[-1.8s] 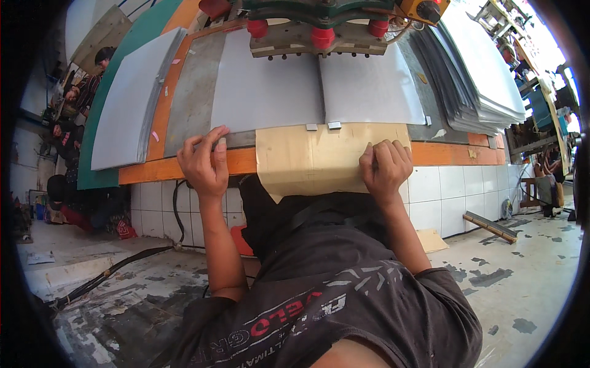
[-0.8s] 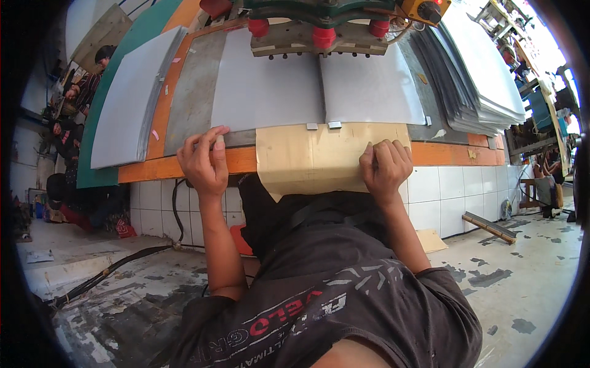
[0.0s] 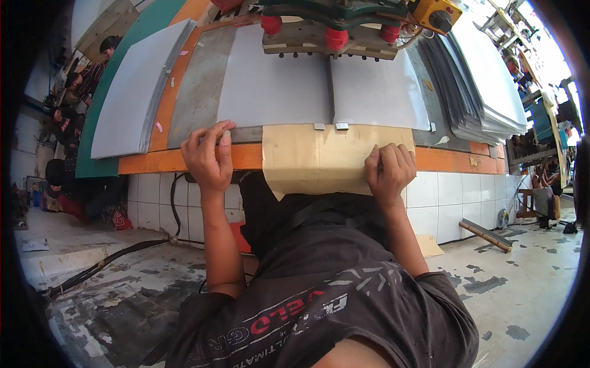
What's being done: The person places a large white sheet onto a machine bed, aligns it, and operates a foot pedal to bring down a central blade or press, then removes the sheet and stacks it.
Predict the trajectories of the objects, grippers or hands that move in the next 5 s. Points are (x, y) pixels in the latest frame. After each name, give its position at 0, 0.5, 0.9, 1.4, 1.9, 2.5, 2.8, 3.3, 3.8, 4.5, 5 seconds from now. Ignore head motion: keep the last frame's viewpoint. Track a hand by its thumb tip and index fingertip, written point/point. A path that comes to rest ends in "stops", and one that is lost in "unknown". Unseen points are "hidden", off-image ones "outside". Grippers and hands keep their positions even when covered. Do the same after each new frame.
left hand: (227, 132)/(229, 122) (301, 119)/(303, 103) (313, 120)/(314, 103) (312, 121)/(313, 103) (310, 120)/(313, 103) (276, 132)/(273, 135) (265, 151)/(262, 153) (264, 155)/(263, 156) (266, 154)/(263, 154) (298, 123)/(299, 106) (314, 125)/(318, 105)
right hand: (377, 146)/(381, 158) (369, 118)/(367, 108) (369, 123)/(361, 105) (369, 123)/(361, 106) (370, 124)/(362, 106) (385, 143)/(382, 136) (377, 168)/(378, 161) (376, 170)/(379, 167) (377, 169)/(379, 166) (377, 140)/(380, 129) (361, 128)/(355, 106)

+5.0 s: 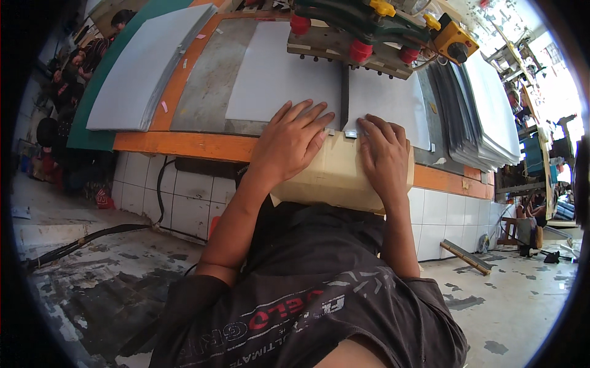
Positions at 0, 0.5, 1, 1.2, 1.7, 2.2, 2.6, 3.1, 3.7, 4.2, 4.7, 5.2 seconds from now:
left hand: (324, 130)/(330, 111) (324, 129)/(329, 113) (322, 131)/(328, 111) (302, 110)/(306, 92) (232, 28)/(227, 33) (234, 30)/(234, 38) (234, 30)/(240, 39) (262, 35)/(265, 38) (259, 46)/(265, 49) (258, 45)/(264, 51) (257, 43)/(263, 51) (252, 38)/(264, 36)
right hand: (367, 139)/(364, 118) (367, 139)/(366, 119) (366, 140)/(367, 119) (392, 129)/(391, 113) (430, 80)/(428, 73) (424, 76)/(421, 77) (415, 78)/(414, 80) (414, 80)/(413, 73) (416, 79)/(416, 73) (416, 78)/(413, 73) (415, 78)/(412, 75) (415, 77)/(416, 69)

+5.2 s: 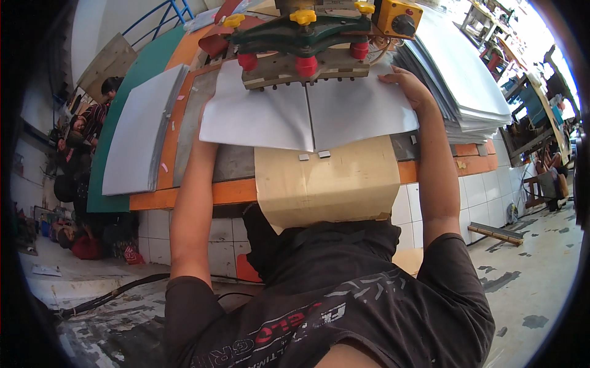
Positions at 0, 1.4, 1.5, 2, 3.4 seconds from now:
large white sheet with center crease: (308, 98) (309, 97) (309, 98) (309, 98) (325, 111)
left hand: (222, 88)/(233, 83) (253, 99)/(247, 76) (253, 99)/(247, 76) (253, 99)/(247, 76) (242, 103)/(250, 88)
right hand: (380, 75)/(383, 66) (382, 73)/(380, 65) (382, 73)/(380, 65) (382, 74)/(378, 65) (411, 95)/(407, 80)

